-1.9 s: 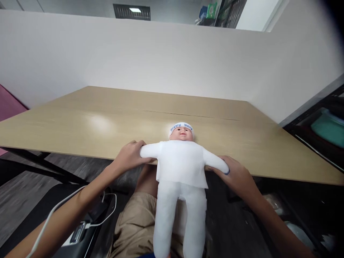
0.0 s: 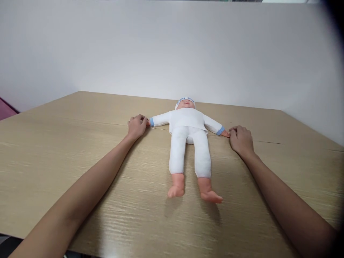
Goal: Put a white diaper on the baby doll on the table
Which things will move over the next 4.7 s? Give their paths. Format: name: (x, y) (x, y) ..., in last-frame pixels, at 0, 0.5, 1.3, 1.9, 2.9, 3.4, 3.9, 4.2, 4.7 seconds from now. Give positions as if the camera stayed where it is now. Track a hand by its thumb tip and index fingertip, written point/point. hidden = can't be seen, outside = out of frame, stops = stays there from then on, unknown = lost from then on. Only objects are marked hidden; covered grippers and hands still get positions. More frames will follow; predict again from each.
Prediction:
left hand: (146, 117)/(147, 121) (145, 119)/(146, 121) outside outside outside unknown
right hand: (231, 131)/(229, 130) (230, 132)/(231, 133) (261, 180)/(265, 197) outside outside unknown

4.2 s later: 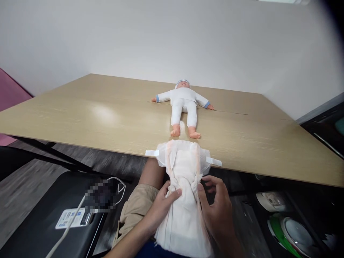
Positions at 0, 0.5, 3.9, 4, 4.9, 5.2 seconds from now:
baby doll in white outfit: (184, 100) (184, 100) (181, 91) (180, 95) (179, 107) (179, 107)
white diaper: (184, 192) (182, 180) (180, 120) stops
left hand: (182, 190)/(181, 185) (178, 193)/(176, 183) (185, 110)/(192, 100) (180, 114)/(186, 104) (167, 122)/(173, 118) (171, 126)/(172, 120)
right hand: (200, 185)/(205, 179) (173, 157)/(173, 143) unknown

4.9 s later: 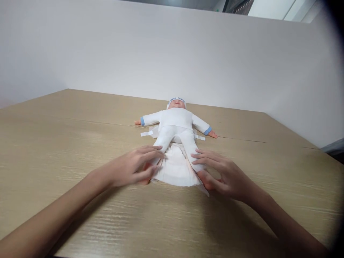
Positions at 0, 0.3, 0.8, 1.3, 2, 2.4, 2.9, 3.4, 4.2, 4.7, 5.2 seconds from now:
white diaper: (177, 161) (176, 161) (177, 129) (175, 143) (175, 153) (176, 154) (174, 154) (174, 148) (171, 153) (173, 152) (169, 153)
left hand: (155, 171)/(166, 160) (163, 173)/(165, 161) (168, 112)/(164, 118) (164, 125)/(159, 129) (198, 145)/(192, 135) (197, 147)/(193, 132) (192, 145)/(189, 125) (155, 139)/(153, 129) (151, 129)/(145, 138) (160, 124)/(161, 130) (163, 135)/(160, 138)
right hand: (202, 173)/(194, 164) (196, 173)/(187, 161) (190, 116)/(187, 119) unknown

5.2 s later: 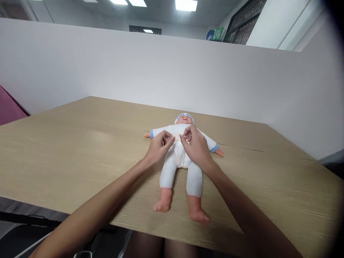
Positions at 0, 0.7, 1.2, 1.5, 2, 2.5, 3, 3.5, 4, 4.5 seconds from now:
left hand: (176, 139)/(173, 141) (183, 163)/(171, 164) (181, 162)/(175, 163) (180, 162)/(173, 159) (180, 161)/(172, 153) (180, 159)/(177, 158) (179, 156)/(178, 156) stops
right hand: (182, 136)/(185, 136) (186, 165)/(190, 169) (184, 172)/(185, 165) (185, 169)/(189, 164) (191, 161)/(193, 162) (191, 160)/(193, 161) (193, 159)/(194, 161) (190, 160)/(193, 165) stops

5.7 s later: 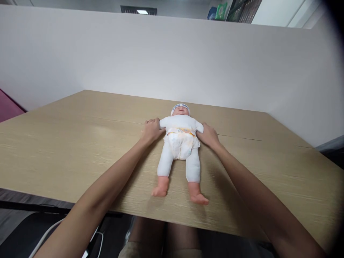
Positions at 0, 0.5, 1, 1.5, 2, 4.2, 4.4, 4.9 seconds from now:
baby doll in white outfit: (181, 135) (222, 250) outside outside outside outside outside outside
white diaper: (181, 143) outside outside outside outside hidden hidden (194, 234)
left hand: (165, 128)/(159, 125) (155, 244)/(152, 204) outside outside outside outside outside outside
right hand: (197, 131)/(200, 129) (219, 187)/(210, 169) outside outside outside unknown

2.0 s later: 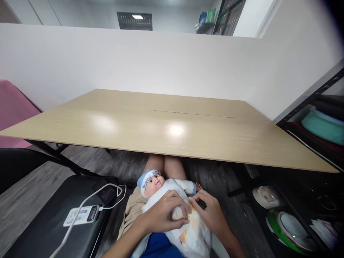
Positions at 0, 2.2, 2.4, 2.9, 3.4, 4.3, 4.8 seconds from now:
baby doll in white outfit: (177, 214) (166, 209) (167, 213) (168, 214) (168, 212) (167, 217) (191, 227)
white diaper: (189, 231) hidden hidden (186, 177) (185, 173) (187, 192) (187, 192)
left hand: (188, 227)/(188, 216) (207, 234)/(210, 210) (211, 244)/(208, 220) (210, 246)/(208, 221) (210, 249)/(206, 225) (202, 255)/(214, 237) (148, 205)/(142, 182)

